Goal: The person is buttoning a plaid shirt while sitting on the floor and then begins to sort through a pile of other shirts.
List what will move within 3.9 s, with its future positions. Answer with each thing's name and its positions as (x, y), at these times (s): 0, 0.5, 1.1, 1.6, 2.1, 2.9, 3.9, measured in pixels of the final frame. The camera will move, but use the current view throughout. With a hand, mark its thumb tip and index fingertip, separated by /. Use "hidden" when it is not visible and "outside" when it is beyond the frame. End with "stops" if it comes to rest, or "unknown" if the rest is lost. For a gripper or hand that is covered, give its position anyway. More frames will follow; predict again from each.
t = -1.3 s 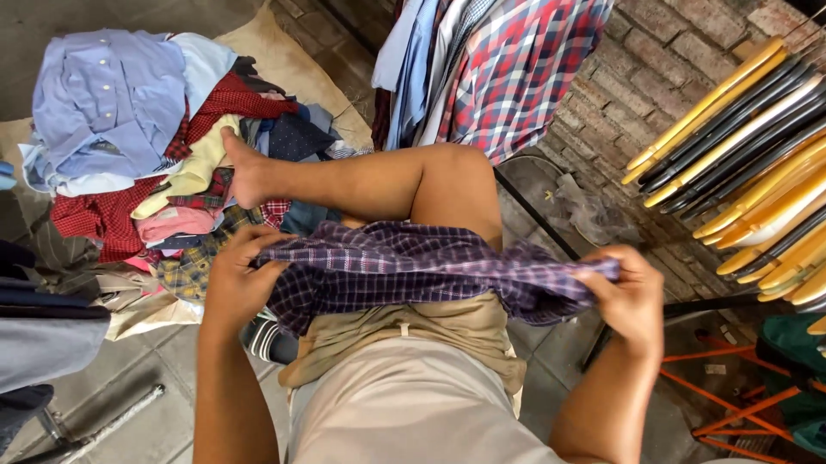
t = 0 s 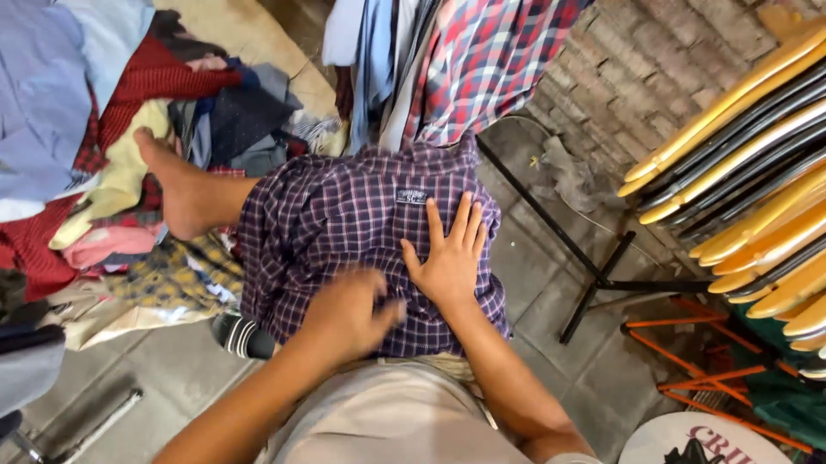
left hand: (397, 315)/(375, 291) (388, 324)/(374, 321) (407, 204)/(403, 193) (403, 190)/(402, 185) (406, 193)/(389, 185) (414, 194)/(389, 179) (405, 207)/(390, 181)
right hand: (404, 241)/(432, 198) (408, 238)/(437, 195) (416, 215)/(436, 188) (416, 191)/(461, 178) (418, 193)/(466, 169) (431, 180)/(461, 165) (422, 205)/(459, 160)

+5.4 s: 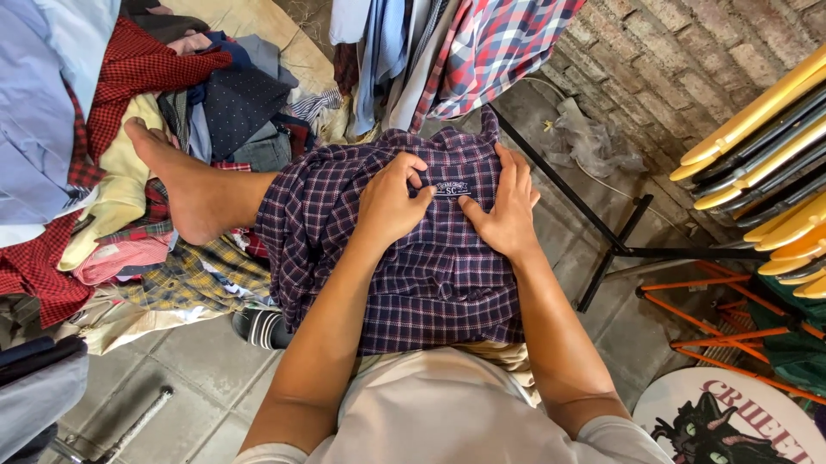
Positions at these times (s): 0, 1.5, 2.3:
purple plaid shirt: (400, 242) (408, 257) (415, 271)
left hand: (429, 192)/(422, 171) (412, 212)/(426, 214) (396, 248)/(414, 242)
right hand: (462, 199)/(495, 146) (478, 191)/(509, 141) (466, 206)/(506, 159)

